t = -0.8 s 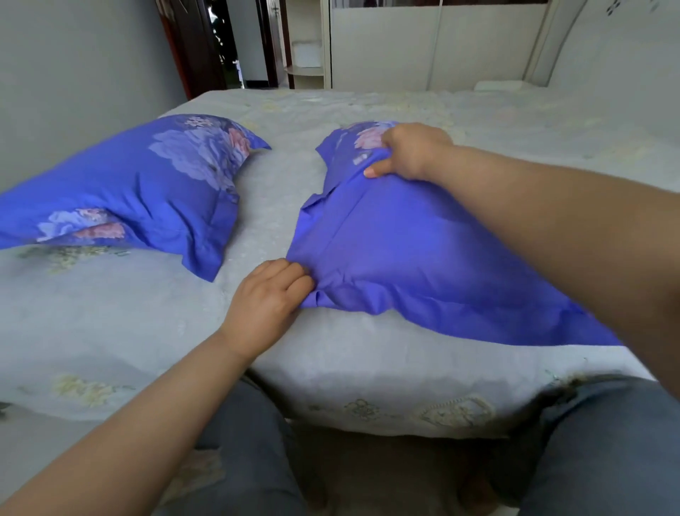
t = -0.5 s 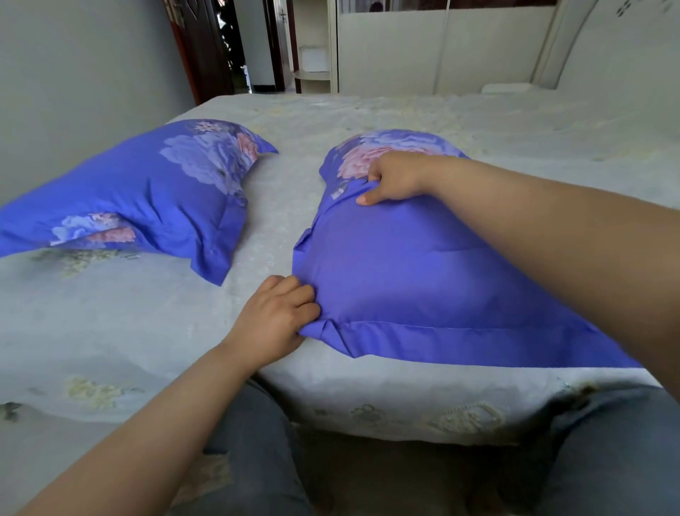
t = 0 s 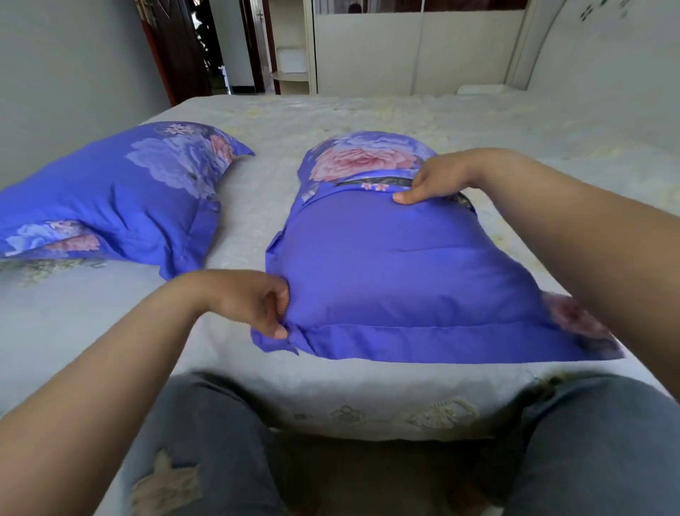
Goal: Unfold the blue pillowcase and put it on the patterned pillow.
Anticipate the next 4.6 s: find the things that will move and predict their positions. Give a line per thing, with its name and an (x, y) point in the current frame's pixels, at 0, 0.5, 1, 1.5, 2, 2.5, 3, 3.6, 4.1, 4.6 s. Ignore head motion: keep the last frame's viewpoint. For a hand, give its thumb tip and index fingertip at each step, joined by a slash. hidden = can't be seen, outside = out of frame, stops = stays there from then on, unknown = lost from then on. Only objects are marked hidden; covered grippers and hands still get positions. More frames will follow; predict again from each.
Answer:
pillow in blue floral pillowcase: (382, 239) (374, 235) (386, 239) (381, 234) (381, 223) (379, 218) (380, 228) (385, 236) (382, 229) (374, 232)
left hand: (287, 333)/(272, 310) (434, 291)/(431, 306) (416, 208)/(409, 189) (347, 188)/(336, 199) (320, 182)/(317, 184) (329, 178)/(329, 174) (330, 189)/(337, 189) (316, 201)/(318, 205) (315, 190)/(319, 189) (290, 207)/(296, 212)
right hand: (393, 201)/(422, 210) (408, 200)/(432, 194) (409, 179)/(438, 189) (422, 190)/(436, 194) (441, 188)/(444, 188) (435, 190)/(457, 182) (414, 188)/(427, 181) (445, 218)/(460, 212) (460, 206)/(452, 196) (466, 212)/(456, 214)

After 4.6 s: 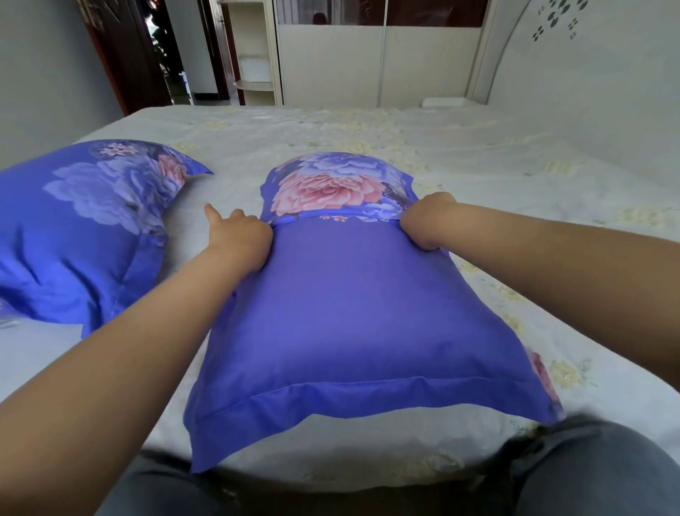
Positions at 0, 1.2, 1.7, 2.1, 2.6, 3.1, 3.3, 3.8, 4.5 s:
pillow in blue floral pillowcase: (342, 266) (345, 266) (342, 265) (345, 259) (345, 261) (348, 263) (355, 265) (343, 262) (252, 167)
left hand: (246, 243)/(253, 246) (247, 244)/(251, 249) (243, 246)/(246, 250) (249, 231)/(256, 235) (260, 247)/(261, 231) (320, 214)/(314, 203) (268, 230)/(276, 227) (258, 243)/(269, 274) (256, 91)/(254, 82)
right hand: (438, 241)/(428, 243) (463, 269)/(474, 261) (445, 242)/(441, 246) (420, 242)/(419, 243) (431, 232)/(409, 196) (390, 201)/(386, 189) (444, 233)/(440, 219) (385, 231)/(391, 225) (290, 208)/(277, 194)

